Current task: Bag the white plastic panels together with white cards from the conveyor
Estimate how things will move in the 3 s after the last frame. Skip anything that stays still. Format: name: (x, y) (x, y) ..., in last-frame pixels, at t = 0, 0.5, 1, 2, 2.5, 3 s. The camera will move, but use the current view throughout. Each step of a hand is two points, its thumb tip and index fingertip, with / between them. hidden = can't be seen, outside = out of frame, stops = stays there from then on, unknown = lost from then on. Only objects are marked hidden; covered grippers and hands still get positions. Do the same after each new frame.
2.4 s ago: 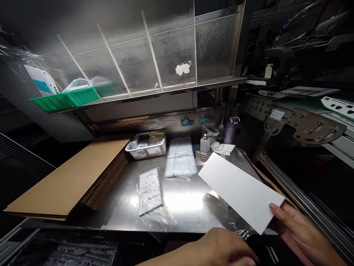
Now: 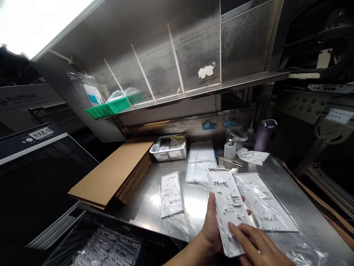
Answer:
white plastic panel: (230, 209) (249, 204) (265, 199) (233, 180) (251, 188) (252, 186)
clear plastic bag: hidden (205, 170) (207, 172) (220, 188) (231, 216) (229, 219)
left hand: (208, 193)/(245, 200) (210, 175)/(207, 173) (205, 170)/(202, 168) (219, 187)/(224, 192) (232, 202)/(238, 198) (231, 203)/(237, 199)

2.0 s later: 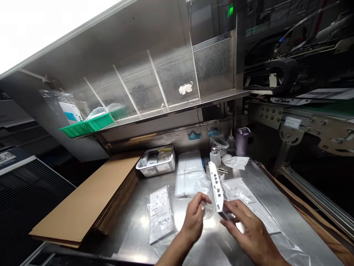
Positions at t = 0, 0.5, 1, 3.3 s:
white plastic panel: (217, 191) (233, 197) (233, 195) (243, 224)
clear plastic bag: (206, 201) (217, 230) (215, 234) (217, 198)
left hand: (205, 200)/(210, 204) (216, 215)/(223, 209) (216, 216)/(222, 211) (208, 184)/(210, 189)
right hand: (225, 219)/(220, 204) (228, 226)/(221, 206) (227, 227)/(220, 207) unknown

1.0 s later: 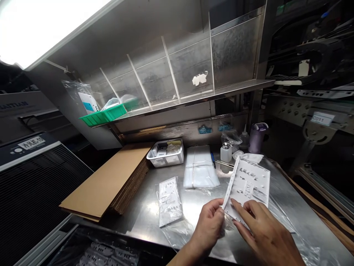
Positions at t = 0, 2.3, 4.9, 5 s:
white plastic panel: (248, 189) (256, 218) (264, 198) (265, 199)
clear plastic bag: (227, 224) (228, 191) (265, 210) (267, 211)
left hand: (229, 208)/(234, 203) (219, 177)/(221, 182) (251, 195)/(245, 204) unknown

